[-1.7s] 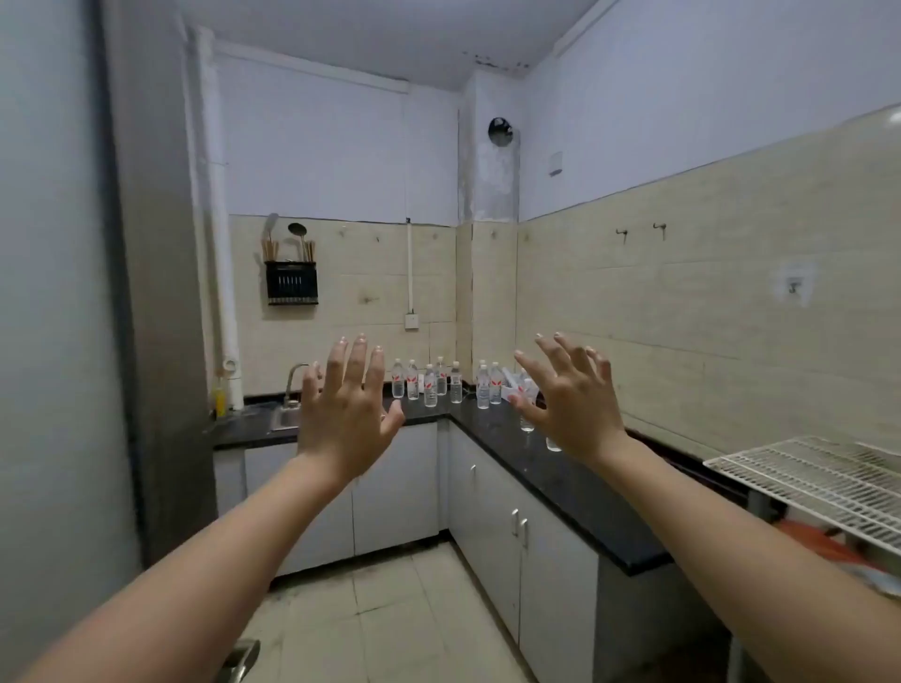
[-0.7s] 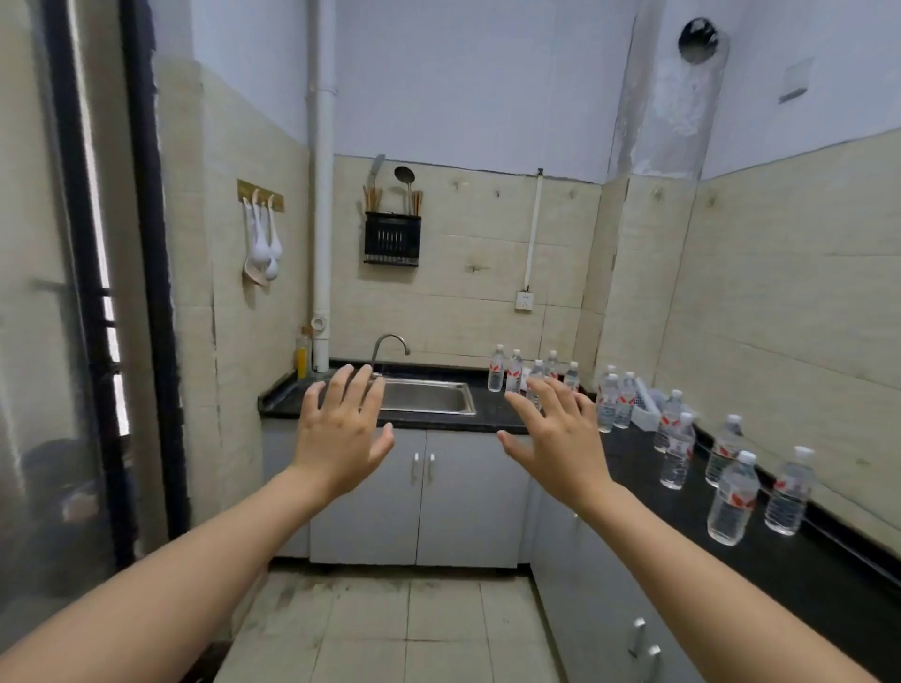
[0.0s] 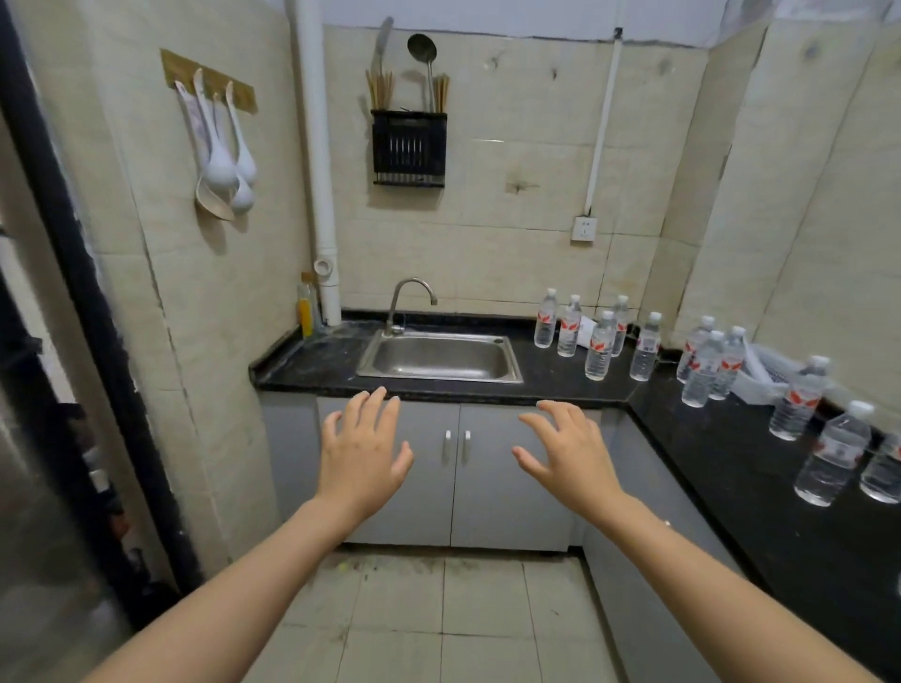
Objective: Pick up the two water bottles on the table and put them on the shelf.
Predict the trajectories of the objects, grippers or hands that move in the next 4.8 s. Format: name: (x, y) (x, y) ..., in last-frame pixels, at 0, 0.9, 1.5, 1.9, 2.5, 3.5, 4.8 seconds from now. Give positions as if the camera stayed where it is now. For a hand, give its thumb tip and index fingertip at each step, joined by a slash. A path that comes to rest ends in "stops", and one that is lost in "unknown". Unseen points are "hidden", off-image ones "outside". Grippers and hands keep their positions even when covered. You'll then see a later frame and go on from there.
clear water bottle with red label: (569, 327) (569, 327) (569, 327) (569, 327) (569, 327) (567, 330) (698, 419)
clear water bottle with red label: (600, 346) (600, 346) (600, 346) (600, 346) (600, 346) (603, 339) (710, 457)
left hand: (403, 449)/(386, 428) (459, 353)/(455, 341) (551, 349)/(543, 340) (543, 355)/(533, 350) (562, 347)/(545, 338) (576, 332)/(564, 322) (703, 425)/(719, 409)
right hand: (515, 456)/(524, 423) (521, 368)/(531, 369) (601, 360)/(609, 355) (590, 357)/(599, 354) (587, 345)/(619, 339) (591, 335)/(611, 325) (695, 443)/(745, 446)

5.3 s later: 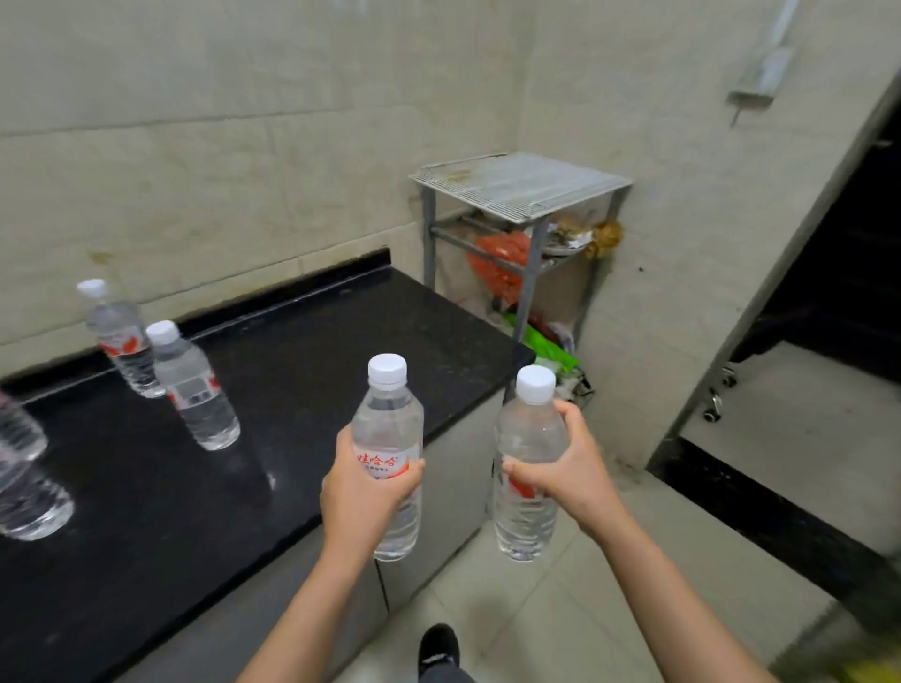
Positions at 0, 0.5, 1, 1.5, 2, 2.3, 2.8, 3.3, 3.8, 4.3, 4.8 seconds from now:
clear water bottle with red label: (387, 459) (529, 299) (623, 245) (648, 157) (575, 110) (540, 118) (524, 111) stops
clear water bottle with red label: (529, 465) (642, 311) (712, 256) (714, 165) (631, 110) (592, 112) (553, 101) (531, 110) (528, 113) (526, 115) (534, 110)
left hand: (422, 460)/(377, 419) (551, 303)/(521, 284) (638, 255)/(612, 232) (658, 168)/(630, 148) (586, 112)/(561, 100) (550, 118)/(527, 110) (529, 112)/(511, 107) (525, 113)/(500, 106) (520, 147)/(499, 135) (524, 144)/(505, 134) (510, 155)/(492, 138)
right hand: (503, 469)/(529, 407) (623, 318)/(652, 278) (689, 266)/(712, 235) (689, 182)/(705, 149) (615, 108)/(628, 88) (580, 109)/(587, 94) (541, 98)/(545, 86) (522, 113)/(520, 100) (512, 137)/(522, 128) (513, 153)/(515, 144) (540, 158)/(541, 155)

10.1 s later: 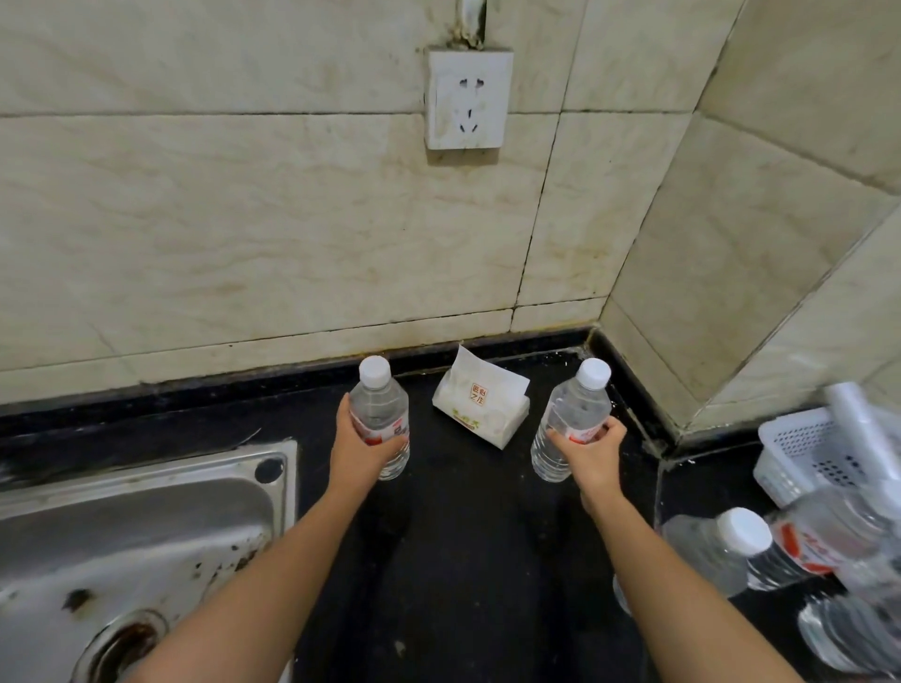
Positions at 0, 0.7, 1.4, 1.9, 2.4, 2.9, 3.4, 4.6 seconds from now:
clear water bottle with red label: (380, 421) (398, 492) (463, 672) hidden hidden hidden hidden hidden
clear water bottle with red label: (570, 423) (533, 493) outside hidden hidden hidden hidden hidden
left hand: (408, 445)/(359, 395) (428, 512)/(390, 466) outside/(455, 638) unknown
right hand: (545, 439)/(593, 417) (498, 511)/(550, 472) outside unknown

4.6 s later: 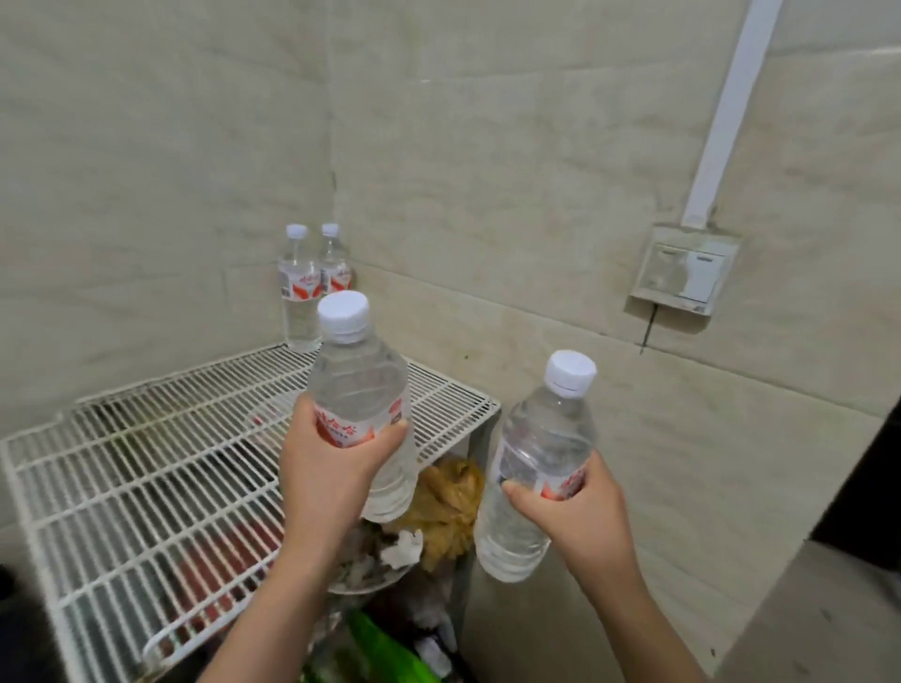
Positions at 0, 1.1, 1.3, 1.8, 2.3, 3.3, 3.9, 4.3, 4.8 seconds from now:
clear water bottle with red label: (362, 413) (232, 352) (242, 344) (318, 297) (320, 297) (322, 299) (323, 299) (323, 299) hidden
clear water bottle with red label: (535, 469) (355, 297) (354, 290) (350, 293) (353, 293) (353, 296) (358, 292) (358, 292) hidden
left hand: (411, 422)/(361, 379) (267, 346)/(216, 344) (271, 340)/(225, 334) (338, 293)/(313, 293) (349, 304)/(305, 299) (352, 336)/(306, 322) (244, 360)/(194, 341) (15, 497)/outside unknown
right hand: (499, 494)/(532, 448) (338, 298)/(354, 289) (337, 288)/(351, 280) (328, 295)/(351, 283) (333, 296)/(354, 282) (343, 334)/(362, 303) (309, 357)/(316, 311) (188, 448)/(168, 388) unknown

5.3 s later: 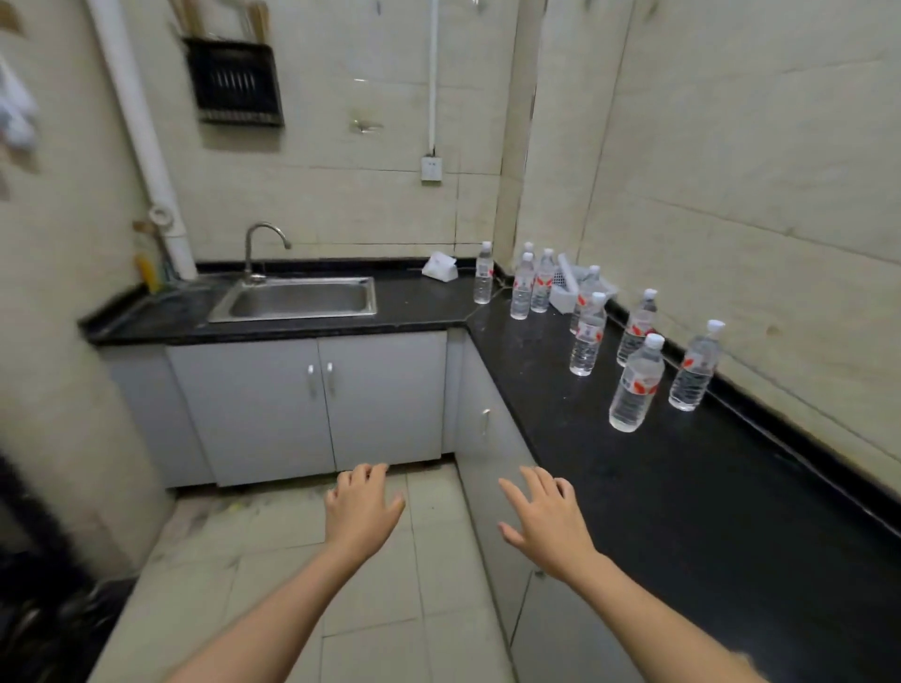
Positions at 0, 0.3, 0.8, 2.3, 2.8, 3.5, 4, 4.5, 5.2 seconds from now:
clear water bottle with red label: (483, 273) (483, 273) (483, 273) (483, 273) (483, 273) (484, 274) (480, 269) (489, 285) (507, 303)
clear water bottle with red label: (522, 287) (522, 287) (522, 287) (522, 287) (522, 287) (524, 287) (528, 287) (519, 300) (515, 328)
left hand: (398, 487)/(384, 461) (422, 443)/(406, 426) (367, 413)/(352, 406) (437, 306)/(432, 306) (470, 286)/(464, 280) (495, 267)/(479, 260) (484, 262)/(487, 261) (495, 280)/(500, 272) (507, 295)/(524, 294)
right hand: (501, 560)/(508, 504) (495, 493)/(503, 452) (440, 444)/(448, 427) (489, 304)/(503, 302) (506, 290)/(521, 287) (514, 276)/(541, 279) (518, 279)/(538, 277) (512, 290)/(528, 288) (508, 312)/(531, 317)

